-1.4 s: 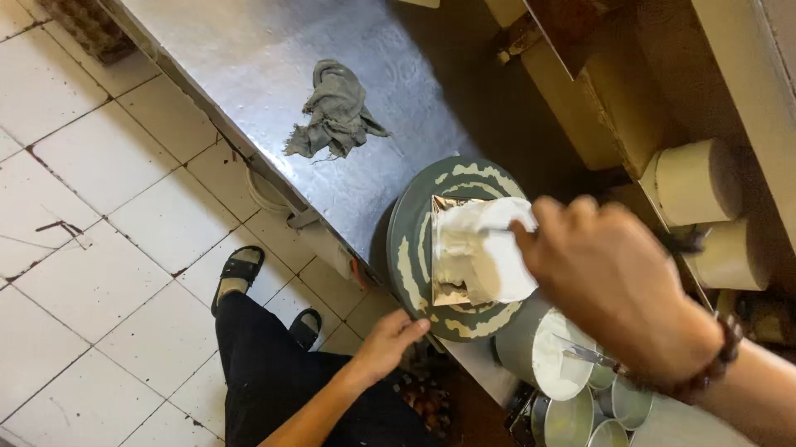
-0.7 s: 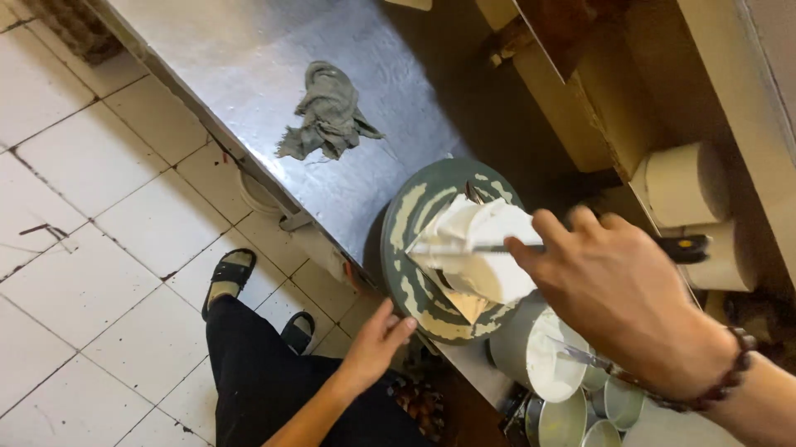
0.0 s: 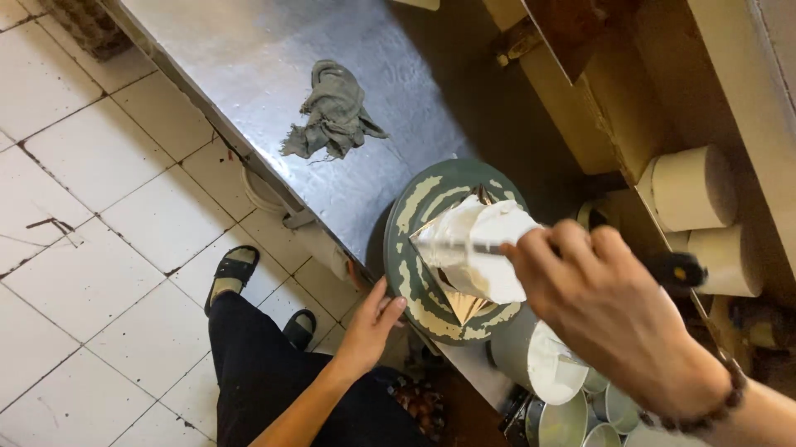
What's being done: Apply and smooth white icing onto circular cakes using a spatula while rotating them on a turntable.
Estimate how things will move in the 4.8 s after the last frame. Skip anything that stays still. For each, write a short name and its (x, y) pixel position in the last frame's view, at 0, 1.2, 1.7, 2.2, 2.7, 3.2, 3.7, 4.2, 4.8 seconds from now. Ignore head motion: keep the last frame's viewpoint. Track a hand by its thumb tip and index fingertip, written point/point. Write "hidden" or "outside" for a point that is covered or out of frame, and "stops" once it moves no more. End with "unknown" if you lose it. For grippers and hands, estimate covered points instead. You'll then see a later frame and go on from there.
black-handled icing spatula: (529, 252) (549, 225) (545, 237) (542, 279) (544, 282) (546, 286) (544, 286) (551, 303) (505, 406)
worn green cake turntable: (463, 251) (464, 249) (464, 248) (461, 241) (459, 239) (459, 241) (454, 237) (447, 232) (415, 244)
white iced cake on gold board: (483, 251) (484, 248) (484, 247) (488, 238) (487, 234) (488, 236) (484, 232) (473, 233) (428, 236)
left hand: (403, 304)/(402, 273) (421, 326)/(424, 311) (425, 328)/(424, 320) (408, 300)/(411, 278) (385, 276)/(377, 257) (378, 265)/(376, 244) (366, 248)/(370, 229) (364, 256)/(362, 228) (317, 247)/(323, 238)
right hand: (543, 263)/(523, 222) (545, 233)/(530, 201) (544, 245)/(531, 209) (552, 284)/(542, 247) (552, 292)/(551, 262) (550, 293)/(553, 264) (550, 295)/(555, 268) (555, 315)/(565, 311) outside/(503, 430)

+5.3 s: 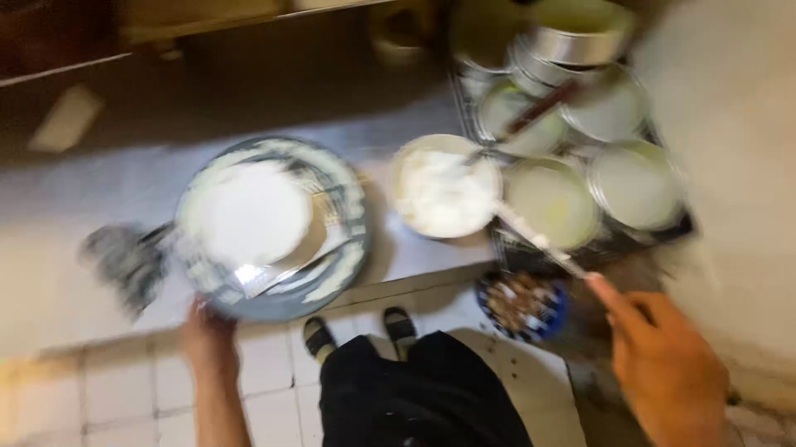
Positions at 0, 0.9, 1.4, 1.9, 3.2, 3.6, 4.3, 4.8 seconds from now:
black-handled icing spatula: (572, 267) (362, 243) (356, 249) (352, 253) (340, 255) (333, 255) stops
worn green cake turntable: (271, 230) (286, 222) stops
white iced cake on gold board: (255, 219) (273, 211) (270, 212) (271, 212) stops
left hand: (205, 302)/(210, 297) (321, 322)/(331, 315) (325, 317)/(342, 316) (279, 316)/(299, 305) (347, 324)/(361, 313) (332, 319)/(345, 311) (279, 315)/(297, 316) (370, 333)/(380, 319)
right hand: (625, 329)/(597, 280) (410, 278)/(380, 250) (406, 290)/(375, 256) (399, 291)/(370, 261) (389, 301)/(359, 268) (390, 306)/(358, 270) (381, 307)/(353, 273) (379, 306)/(353, 271)

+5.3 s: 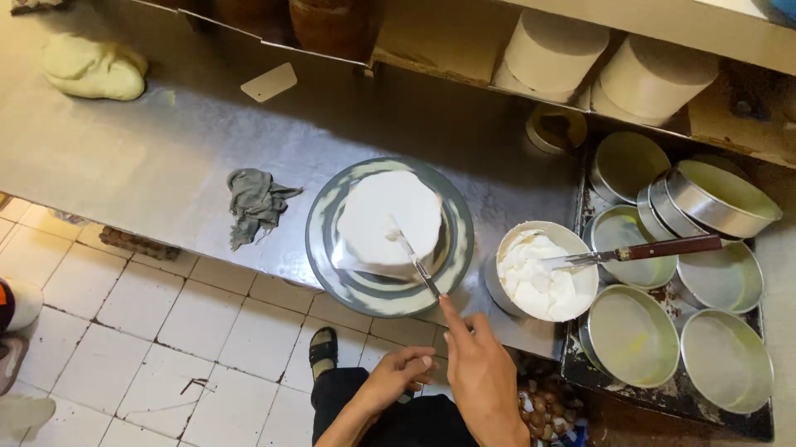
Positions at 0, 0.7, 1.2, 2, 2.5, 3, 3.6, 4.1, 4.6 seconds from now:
black-handled icing spatula: (429, 282) (423, 291) (526, 312) (568, 359) (610, 421) (598, 403) (538, 325) (591, 414) outside
white iced cake on gold board: (391, 222) (390, 224) (388, 224) (380, 234) stops
left hand: (425, 363)/(434, 354) (421, 366)/(430, 360) (356, 319)/(359, 294) (337, 343)/(355, 324) (313, 348)/(332, 337) (309, 350)/(325, 342) (310, 350)/(325, 345) (328, 370)/(347, 365) (337, 385)/(351, 373)
right hand: (451, 339)/(442, 299) (443, 341)/(433, 301) (521, 358)/(529, 326) (577, 402)/(568, 398) outside (604, 430)/outside (531, 373)/(541, 324) (590, 445)/(585, 437) outside

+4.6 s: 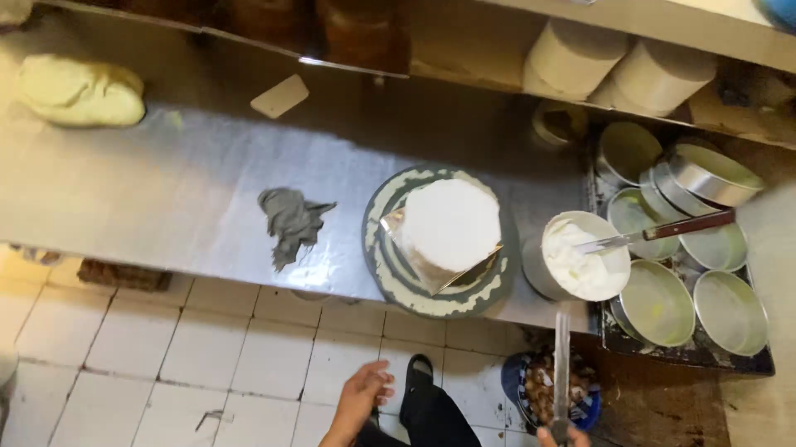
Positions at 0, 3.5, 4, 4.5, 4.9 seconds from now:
black-handled icing spatula: (561, 397) hidden hidden (550, 318) (404, 275)
worn green cake turntable: (438, 241) (438, 241) (438, 241) (395, 345) (362, 305)
white iced cake on gold board: (448, 228) (448, 228) (448, 228) (406, 336) (380, 295)

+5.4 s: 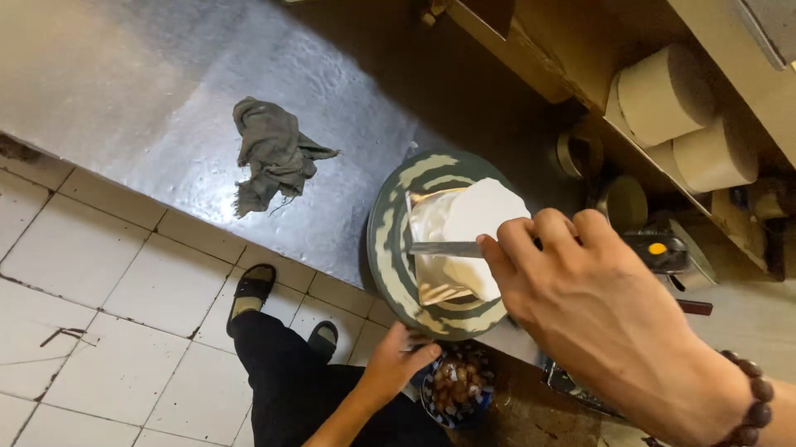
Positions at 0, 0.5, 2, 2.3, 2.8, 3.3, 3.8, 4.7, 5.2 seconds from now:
black-handled icing spatula: (522, 251) (533, 261) (540, 278) (539, 277) (547, 281) (546, 282) (547, 280) (554, 284) (553, 284)
white iced cake on gold board: (471, 240) (483, 241) (487, 234) stops
left hand: (435, 351)/(426, 322) (379, 277)/(372, 245) (402, 292)/(402, 269) (407, 305)/(409, 283) (421, 329)/(425, 311) (427, 331)/(430, 306) (407, 304)/(404, 278) (387, 288)/(383, 258) (404, 310)/(406, 282)
right hand: (539, 255)/(506, 211) (543, 263)/(526, 225) (561, 276)/(548, 250) (566, 275)/(541, 247) (566, 288)/(539, 252) (581, 296)/(527, 254) (573, 292)/(529, 252) (579, 294)/(529, 252) (578, 294)/(521, 254)

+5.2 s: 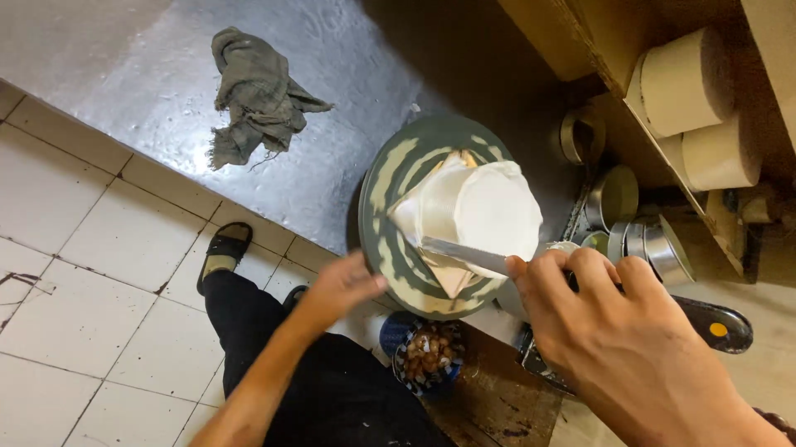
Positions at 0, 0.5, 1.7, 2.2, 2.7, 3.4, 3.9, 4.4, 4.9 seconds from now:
black-handled icing spatula: (553, 277) (556, 279) (550, 281) (537, 291) (486, 376) (468, 427) (487, 386) (408, 412) (419, 367)
worn green cake turntable: (439, 216) (439, 218) (438, 214) (426, 210) (381, 201) (353, 193) (370, 212) stops
white iced cake on gold board: (481, 219) (482, 217) (479, 213) (459, 211) (395, 193) (357, 170) (381, 198) stops
left hand: (385, 286)/(390, 257) (387, 296)/(397, 276) (361, 245)/(353, 207) (309, 235)/(317, 219) (296, 246)/(295, 207) (267, 267)/(282, 255) (305, 283)/(313, 274) (281, 209)/(296, 204) (272, 230)/(287, 229)
right hand: (577, 290)/(524, 241) (570, 292)/(536, 244) (582, 303)/(530, 244) (568, 299)/(561, 270) (528, 416)/(506, 381) outside/(473, 436) (470, 416)/(493, 396) outside/(410, 446) (422, 387)/(426, 374)

